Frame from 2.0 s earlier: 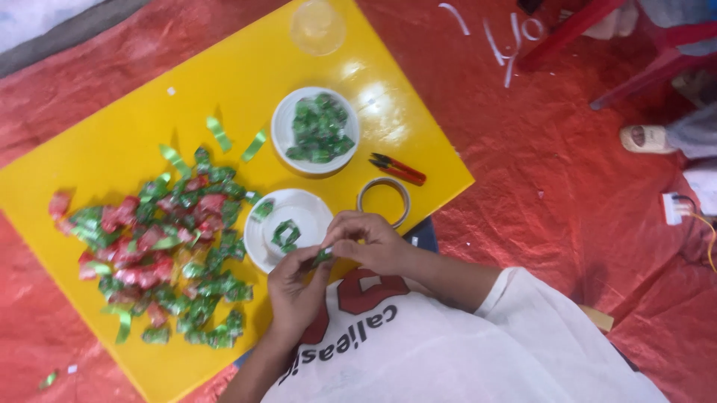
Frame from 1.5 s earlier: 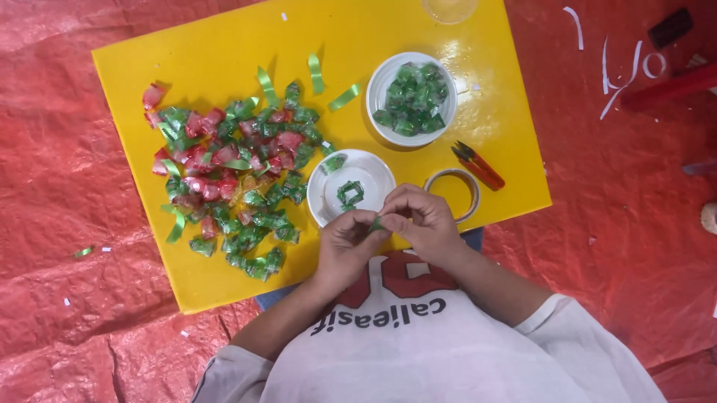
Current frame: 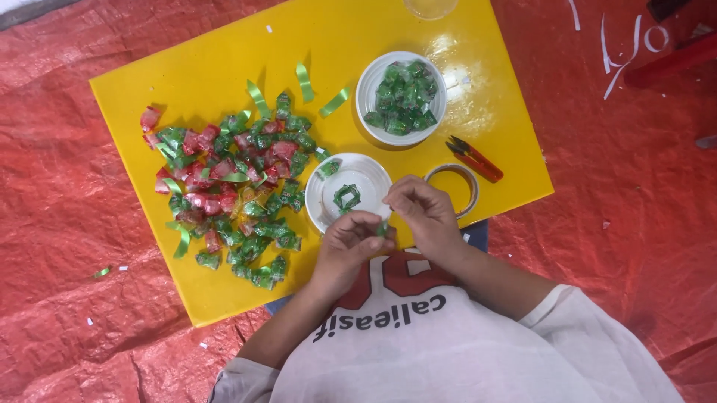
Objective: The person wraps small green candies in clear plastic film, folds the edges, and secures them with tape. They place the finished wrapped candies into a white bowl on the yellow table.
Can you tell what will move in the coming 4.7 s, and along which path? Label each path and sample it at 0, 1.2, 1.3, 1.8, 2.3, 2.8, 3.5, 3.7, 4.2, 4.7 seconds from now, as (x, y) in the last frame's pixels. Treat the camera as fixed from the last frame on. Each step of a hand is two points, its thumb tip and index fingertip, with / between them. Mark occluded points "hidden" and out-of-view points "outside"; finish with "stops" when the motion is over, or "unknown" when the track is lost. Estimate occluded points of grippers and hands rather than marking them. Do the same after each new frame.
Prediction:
green wrapped candy: (382, 228) (371, 221) (372, 221) (373, 222) (373, 220) (374, 223) (363, 220) (344, 234) (370, 233) (360, 210)
left hand: (383, 241)/(380, 224) (373, 229)/(368, 212) (374, 230)/(369, 211) (375, 231)/(371, 211) (378, 230)/(374, 210) (379, 232)/(375, 214) (362, 231)/(360, 212) (356, 237)/(332, 225) (372, 249)/(354, 233) (350, 220)/(339, 185)
right hand: (394, 194)/(385, 207) (387, 223)/(376, 215) (387, 222)/(376, 215) (388, 221)/(376, 217) (388, 224)/(379, 218) (389, 223)/(379, 218) (411, 198)/(414, 200) (396, 219)/(400, 219) (378, 236)/(375, 227) (367, 208)/(358, 206)

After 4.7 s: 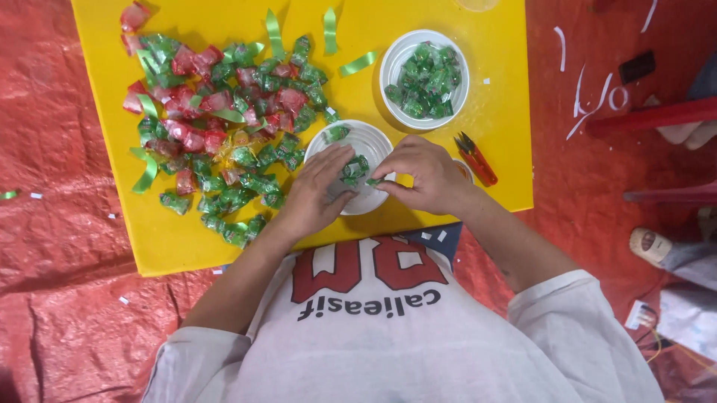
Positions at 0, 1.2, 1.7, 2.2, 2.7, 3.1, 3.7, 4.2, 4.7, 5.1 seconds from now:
green wrapped candy: (373, 182) (355, 179) stops
right hand: (380, 182)/(372, 177) (363, 181)/(360, 180) (368, 178)/(368, 175) (369, 180)/(375, 172) (368, 180)/(374, 177) (372, 182)/(373, 178) (374, 178)/(376, 178) (376, 182)/(375, 179) (374, 198)/(371, 189) (370, 201)/(368, 188)

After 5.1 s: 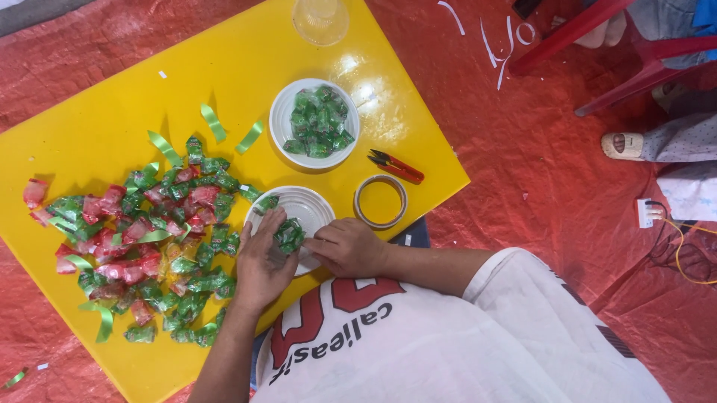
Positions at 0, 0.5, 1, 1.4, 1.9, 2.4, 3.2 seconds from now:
left hand: (296, 250)/(285, 215) (296, 250)/(284, 214) (299, 249)/(286, 215) (298, 250)/(283, 212) (307, 250)/(274, 207) (309, 246)/(293, 215) (312, 241)/(286, 207)
right hand: (311, 253)/(302, 243) (313, 263)/(303, 249) (312, 258)/(305, 244) (314, 259)/(305, 247) (316, 246)/(307, 233) (304, 243)/(292, 236) (315, 231)/(310, 215)

